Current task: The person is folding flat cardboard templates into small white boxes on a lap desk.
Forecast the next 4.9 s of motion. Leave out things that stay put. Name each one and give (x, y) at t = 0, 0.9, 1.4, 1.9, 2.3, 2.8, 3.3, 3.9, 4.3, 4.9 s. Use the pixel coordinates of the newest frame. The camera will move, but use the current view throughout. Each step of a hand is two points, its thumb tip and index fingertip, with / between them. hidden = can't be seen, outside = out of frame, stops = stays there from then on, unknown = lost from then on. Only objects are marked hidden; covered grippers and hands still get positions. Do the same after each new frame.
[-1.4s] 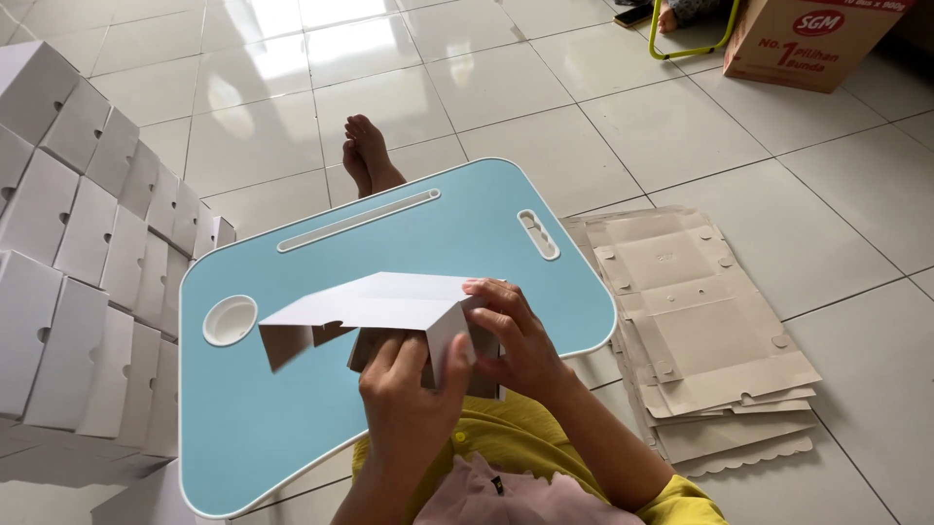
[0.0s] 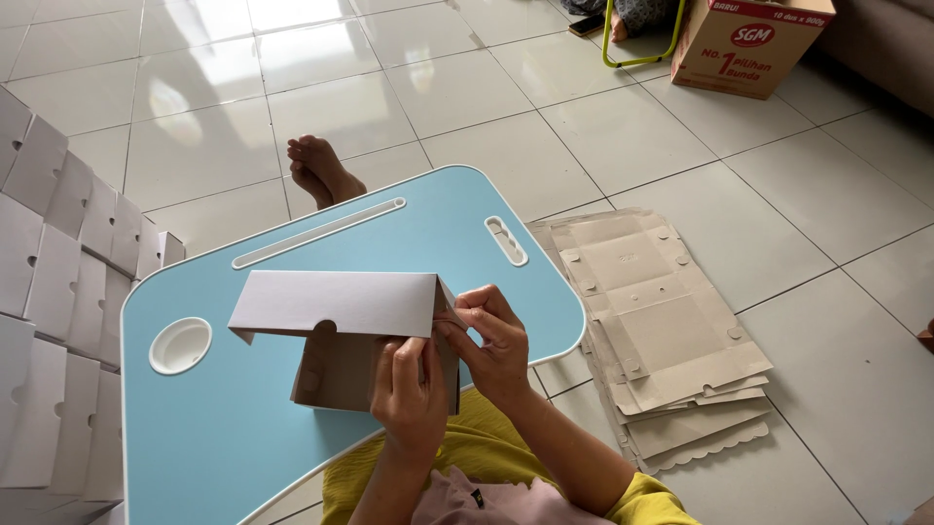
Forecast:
white cardboard box with hinged lid: (358, 332) (345, 336) (340, 339) (356, 332) (397, 336) (420, 340) (406, 320) (400, 290) stops
left hand: (426, 335)/(427, 341) (421, 343)/(423, 348) (423, 346)/(423, 344) (379, 374)/(378, 357) (349, 369)/(279, 323) (382, 373)/(318, 333) (343, 390)/(339, 359) (347, 361)/(338, 356) (347, 350)/(338, 351) (344, 358)/(336, 354)
right hand: (442, 324)/(440, 319) (439, 335)/(449, 332) (437, 347)/(434, 334) (441, 331)/(452, 296) (469, 276)/(464, 246) (372, 402)/(381, 346) (382, 346)/(412, 361) (368, 341)/(375, 350) (364, 354)/(361, 357) (374, 356)/(365, 345)

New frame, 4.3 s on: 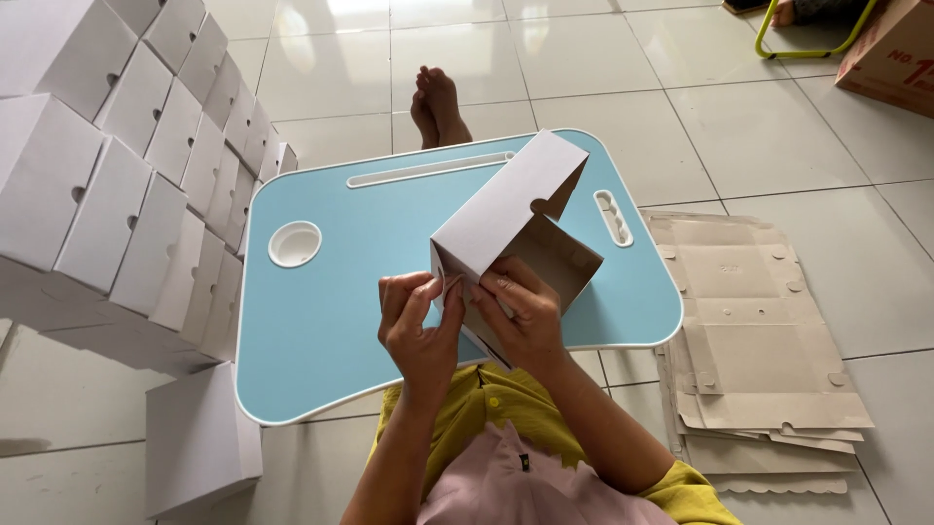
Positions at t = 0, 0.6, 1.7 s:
white cardboard box with hinged lid: (517, 238) (515, 237) (500, 251)
left hand: (456, 279)/(449, 277) (451, 285)/(446, 279) (443, 281)/(403, 269)
right hand: (477, 285)/(473, 288) (476, 291)/(470, 279) (442, 273)/(438, 248)

